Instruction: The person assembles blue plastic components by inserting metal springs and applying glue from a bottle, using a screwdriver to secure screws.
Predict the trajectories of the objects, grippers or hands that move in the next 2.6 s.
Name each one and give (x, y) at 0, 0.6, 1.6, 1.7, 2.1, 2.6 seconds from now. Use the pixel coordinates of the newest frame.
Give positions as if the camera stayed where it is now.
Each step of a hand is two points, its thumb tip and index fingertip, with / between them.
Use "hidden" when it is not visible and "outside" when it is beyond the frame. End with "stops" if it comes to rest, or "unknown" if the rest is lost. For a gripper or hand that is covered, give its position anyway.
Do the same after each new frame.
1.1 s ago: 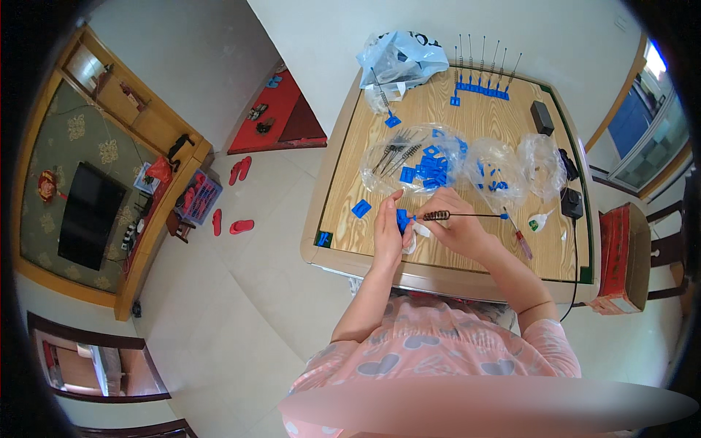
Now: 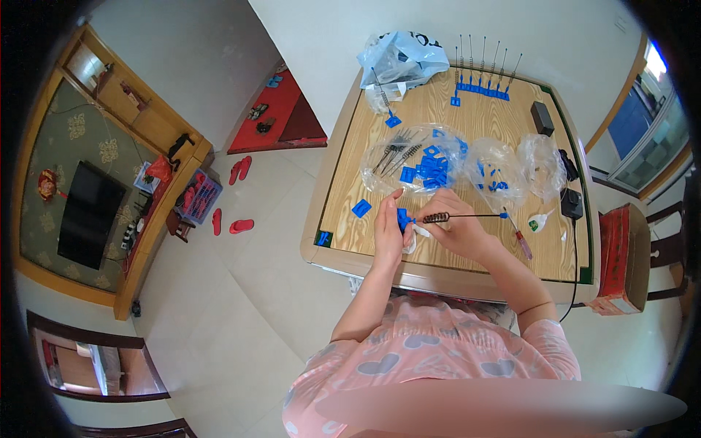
spring rod assembly with blue plastic base: (436, 217) (436, 215) (443, 203) (444, 202) (437, 197) (431, 189)
right hand: (422, 224)/(424, 219) (425, 225)/(423, 217) (429, 213)/(431, 206) (429, 214)/(430, 206) (427, 213)/(429, 203) (427, 208)/(431, 202)

